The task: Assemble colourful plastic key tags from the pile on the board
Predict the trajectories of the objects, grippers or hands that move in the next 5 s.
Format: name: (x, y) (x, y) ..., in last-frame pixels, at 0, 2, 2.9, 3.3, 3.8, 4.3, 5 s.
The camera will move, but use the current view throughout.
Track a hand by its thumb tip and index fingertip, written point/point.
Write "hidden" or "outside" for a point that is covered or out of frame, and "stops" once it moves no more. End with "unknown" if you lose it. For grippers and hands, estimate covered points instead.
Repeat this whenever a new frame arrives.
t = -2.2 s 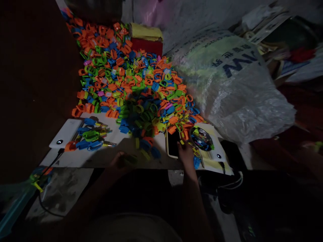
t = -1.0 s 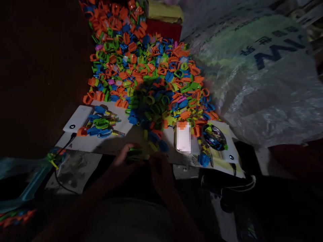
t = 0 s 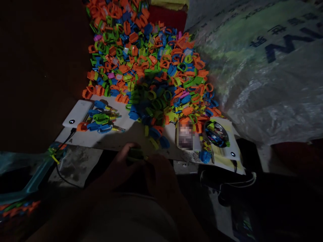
green plastic key tag: (135, 155) (106, 119) stops
yellow plastic key tag: hidden hidden (144, 140) (144, 140) (140, 141) (139, 144) (137, 149)
left hand: (142, 160)/(139, 149) (149, 143)/(155, 138) (144, 146)/(144, 134) (143, 144)/(143, 132) (141, 141)/(141, 136) unknown
right hand: (147, 163)/(146, 164) (228, 129)/(226, 127) (171, 130)/(169, 127) (178, 101)/(179, 94) (170, 129)/(166, 126) (161, 147)/(158, 144) (152, 157)/(151, 154)

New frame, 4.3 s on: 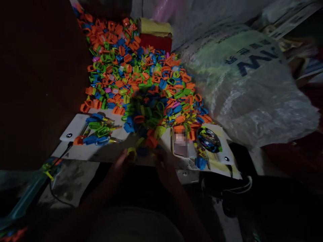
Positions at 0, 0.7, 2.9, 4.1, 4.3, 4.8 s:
yellow plastic key tag: (135, 154) (133, 159) (137, 161) (137, 159) (139, 161) (138, 167)
yellow insert with metal tip: hidden (145, 163) (146, 170) (146, 168) (148, 171) (148, 179)
right hand: (156, 156)/(154, 153) (147, 166)/(147, 163) unknown

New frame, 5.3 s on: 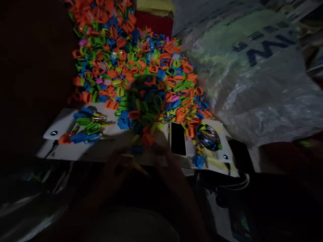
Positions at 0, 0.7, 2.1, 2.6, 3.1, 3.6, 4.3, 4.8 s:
yellow plastic key tag: (127, 160) (124, 169) (122, 181) (114, 169) (77, 132) (90, 132) stops
blue plastic key tag: (137, 149) (137, 149) (137, 149) (137, 149) (137, 149) (134, 148) (129, 157) (126, 159)
left hand: (129, 163)/(130, 161) (125, 174)/(128, 174) (121, 184)/(130, 174) (112, 172)/(119, 168) (89, 133)/(84, 121) (134, 152)/(134, 148) (132, 164)/(133, 163) (132, 168)/(134, 167)
right hand: (154, 156)/(156, 146) (133, 175)/(127, 173) (127, 184)/(123, 183) (125, 179)/(123, 168) (159, 154)/(157, 150) (149, 149)/(149, 142) (141, 168)/(146, 167) (141, 168)/(139, 167)

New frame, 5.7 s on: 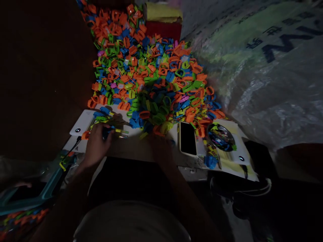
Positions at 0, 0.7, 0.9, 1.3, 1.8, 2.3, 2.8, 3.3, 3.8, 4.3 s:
yellow plastic key tag: (144, 135) (144, 141) (137, 147) (137, 153) (138, 157) (137, 159) (133, 167) (109, 133) (108, 127) hidden
blue plastic key tag: hidden hidden hidden hidden hidden hidden hidden (147, 133) (142, 130) (138, 140)
left hand: (114, 132)/(112, 127) (142, 146)/(145, 141) (139, 151)/(136, 145) (139, 158)/(137, 147) (139, 163)/(139, 150) (139, 165)/(140, 150) (140, 171)/(140, 159) (114, 135)/(112, 125) (144, 135)/(147, 128) (141, 144)/(142, 142)
right hand: (153, 144)/(149, 137) (154, 150)/(148, 142) (148, 160)/(141, 155) (152, 162)/(149, 159) (151, 161)/(147, 160) (153, 164)/(148, 163) (145, 172)/(145, 171) (166, 141)/(163, 137) (169, 134)/(170, 132) (163, 141)/(161, 138)

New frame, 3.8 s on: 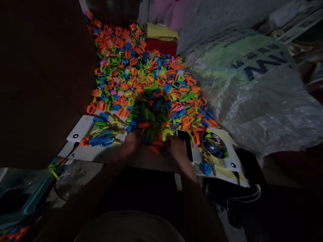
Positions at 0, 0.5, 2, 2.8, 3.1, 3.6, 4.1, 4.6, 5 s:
blue plastic key tag: (141, 136) (137, 147) (113, 143) (109, 134) stops
orange plastic key tag: (153, 149) (153, 149) (153, 149) (152, 147) (149, 159) (145, 164) (143, 169) (139, 170) (136, 168)
left hand: (143, 141)/(145, 134) (140, 150)/(141, 148) (118, 147)/(121, 143) (153, 154)/(155, 153) (149, 161)/(150, 155) (150, 169)/(145, 158) (152, 175)/(152, 159) (149, 174)/(147, 165) (144, 173)/(143, 164)
right hand: (166, 141)/(167, 139) (162, 148)/(159, 144) (160, 149)/(158, 145) (172, 144)/(171, 140) (159, 160)/(155, 157) (158, 171)/(156, 169) (157, 170)/(154, 168) (153, 176)/(146, 175) (158, 170)/(154, 167)

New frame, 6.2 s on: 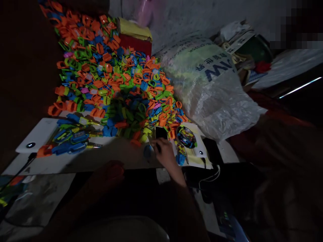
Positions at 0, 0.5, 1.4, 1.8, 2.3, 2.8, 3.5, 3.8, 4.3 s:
orange plastic key tag: (116, 172) (113, 170) (116, 171) (115, 166) (116, 171) (115, 176) (113, 178) (113, 179) (100, 140)
left hand: (124, 174)/(122, 165) (121, 175)/(119, 165) (123, 174)/(122, 166) (123, 168)/(123, 163) (123, 174)/(122, 166) (122, 181)/(121, 169) (123, 186)/(122, 173) (125, 186)/(127, 174) (107, 145)/(104, 133)
right hand: (155, 144)/(152, 142) (143, 139)/(138, 135) (145, 133)/(140, 128) (147, 133)/(146, 135) (126, 170)/(128, 169) (131, 176)/(126, 174) (130, 182)/(121, 179) (123, 183)/(122, 182) (154, 150)/(163, 142)

